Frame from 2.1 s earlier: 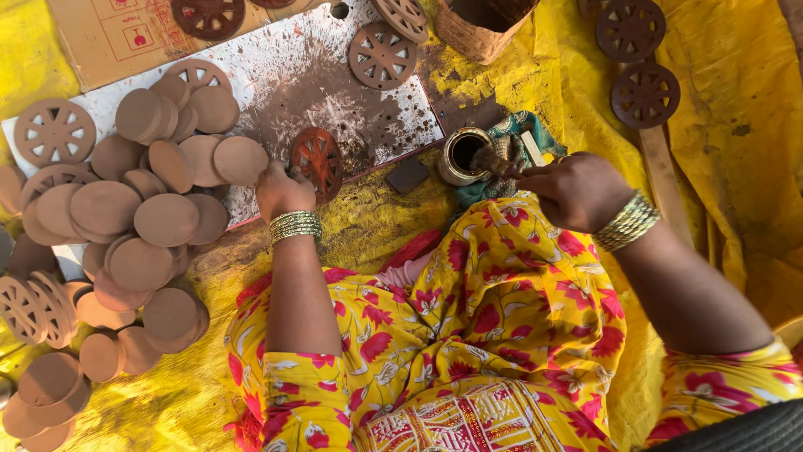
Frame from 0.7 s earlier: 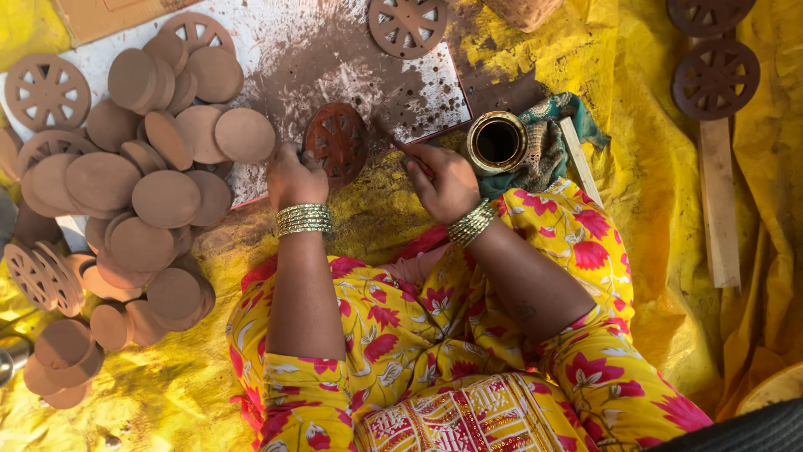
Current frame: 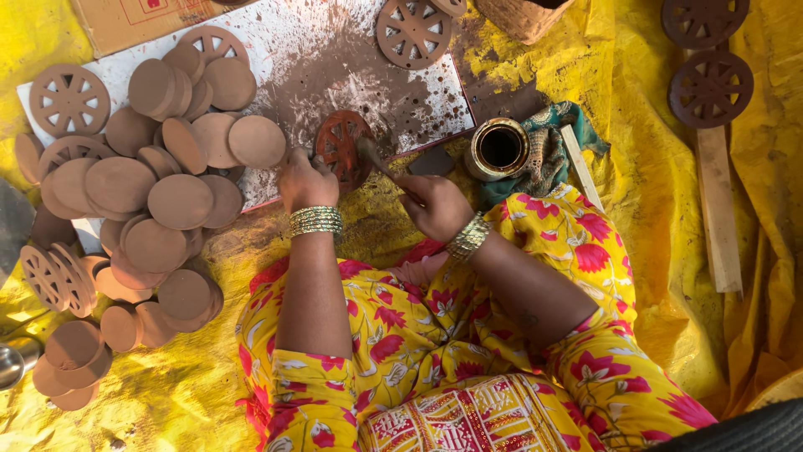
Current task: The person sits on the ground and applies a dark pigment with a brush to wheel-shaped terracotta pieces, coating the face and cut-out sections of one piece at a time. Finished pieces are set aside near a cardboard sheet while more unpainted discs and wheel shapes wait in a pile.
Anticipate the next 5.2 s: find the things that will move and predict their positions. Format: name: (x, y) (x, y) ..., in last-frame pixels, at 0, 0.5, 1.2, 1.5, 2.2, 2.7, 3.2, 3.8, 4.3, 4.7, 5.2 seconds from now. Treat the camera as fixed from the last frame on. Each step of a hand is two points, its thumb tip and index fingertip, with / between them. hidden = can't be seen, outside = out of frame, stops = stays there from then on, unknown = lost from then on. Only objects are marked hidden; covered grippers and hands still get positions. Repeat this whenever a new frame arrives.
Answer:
red-handled paintbrush: (390, 173) (385, 171) (395, 184) (402, 183) (411, 184) (447, 129) (421, 151) (383, 178) (394, 170) (401, 142) (422, 126)
dark red-brown terracotta wheel: (344, 149) (343, 148) (348, 147) (347, 146) (347, 148) (364, 153) (349, 153) (351, 156) (354, 157) stops
left hand: (317, 159)/(311, 156) (317, 156)/(309, 152) (326, 153)/(318, 150) (326, 152)/(318, 150) (322, 155)/(314, 154) (344, 164)/(350, 144) (327, 157)/(315, 137) (325, 161)/(312, 143) (329, 161)/(313, 142) (335, 163)/(321, 143) (334, 164)/(322, 144)
right hand: (402, 198)/(396, 179) (398, 198)/(390, 178) (404, 195)/(398, 181) (417, 194)/(410, 182) (419, 194)/(413, 183) (467, 146)/(454, 132) (434, 165)/(425, 147) (409, 199)/(401, 184) (416, 186)/(407, 171) (434, 164)/(424, 151) (453, 143)/(442, 129)

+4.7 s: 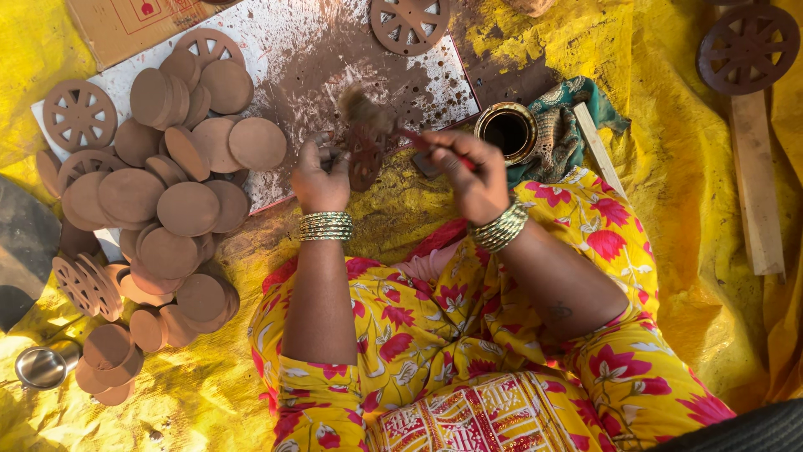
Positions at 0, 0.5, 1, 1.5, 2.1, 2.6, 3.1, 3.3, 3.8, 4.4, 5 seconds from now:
red-handled paintbrush: (404, 133) (426, 114) (413, 143) (408, 157) (401, 161) (405, 147) (406, 163) (420, 168) (443, 158) (499, 128) (481, 149)
dark red-brown terracotta wheel: (363, 151) (365, 148) (364, 148) (361, 145) (361, 143) (361, 139) (364, 134) (363, 135) (361, 137) (363, 142) (367, 123)
left hand: (343, 157)/(327, 137) (342, 157)/(329, 138) (346, 153)/(333, 135) (338, 149)/(326, 133) (336, 144)/(323, 129) (339, 134)/(324, 119) (341, 124)/(327, 108) (343, 122)/(327, 107) (340, 123)/(324, 111) (344, 128)/(336, 129) (339, 100)/(330, 106)
right hand: (440, 154)/(429, 141) (460, 130)/(447, 116) (438, 161)/(429, 146) (435, 173)/(425, 159) (418, 174)/(408, 160) (437, 158)/(418, 147) (434, 166)/(423, 159) (432, 171)/(425, 167) (461, 159)/(448, 155) (565, 148)/(543, 136) (529, 157)/(511, 145)

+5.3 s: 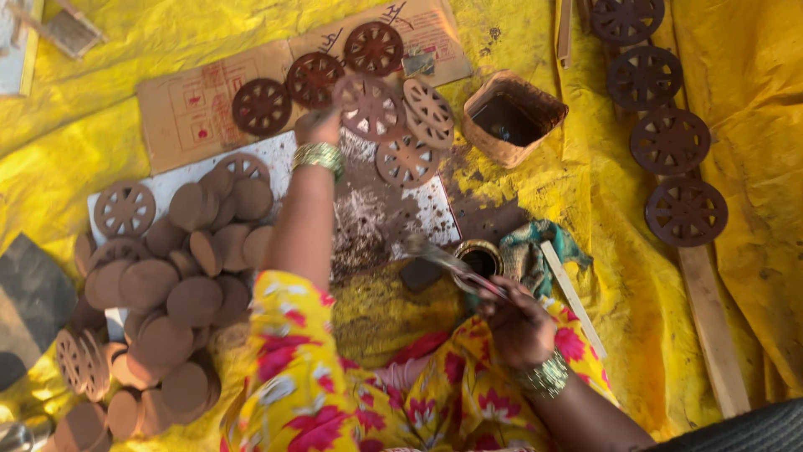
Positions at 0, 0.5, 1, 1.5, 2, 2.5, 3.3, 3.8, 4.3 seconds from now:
red-handled paintbrush: (462, 269) (483, 275) (475, 282) (476, 233) (526, 196) (534, 194) (539, 206) (518, 215) (509, 216)
dark red-brown terracotta wheel: (369, 108) (409, 53) (423, 46) stops
stack of unpainted terracotta wheels: (82, 364) (82, 364) (82, 364) (82, 364) (82, 364) (82, 364) (78, 329) (176, 308) (162, 354)
left hand: (344, 99)/(338, 120) (392, 53)/(382, 68) (403, 38)/(393, 12) (283, 295)/(277, 272) (244, 342)/(231, 330) (191, 326)/(166, 328) (128, 306)/(88, 290) (249, 275)/(221, 244) (178, 244)/(162, 246)
right hand: (518, 294)/(497, 281) (536, 310)/(513, 293) (525, 316)/(503, 299) (520, 251)/(507, 242) (568, 198)/(556, 199) (586, 196)/(567, 195) (583, 204)/(565, 206) (562, 214)/(548, 210) (547, 216)/(533, 211)

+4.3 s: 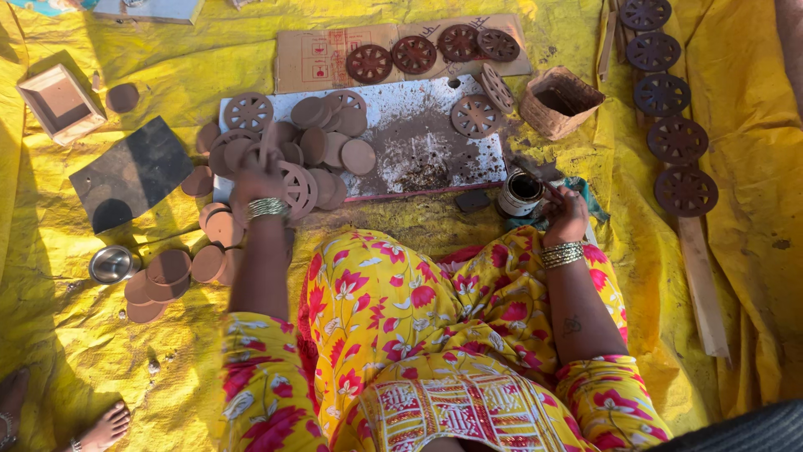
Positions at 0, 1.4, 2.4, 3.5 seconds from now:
red-handled paintbrush: (542, 181) (539, 200) (561, 210) (548, 211)
unpainted terracotta wheel: (267, 147) (399, 183) (406, 171) (415, 174)
left hand: (277, 145)/(261, 147) (395, 185)/(391, 171) (405, 176)/(400, 162) (410, 183)/(407, 168)
right hand: (573, 182)/(563, 179) (543, 205)/(542, 202) (575, 212)/(571, 210) (560, 215)/(555, 210)

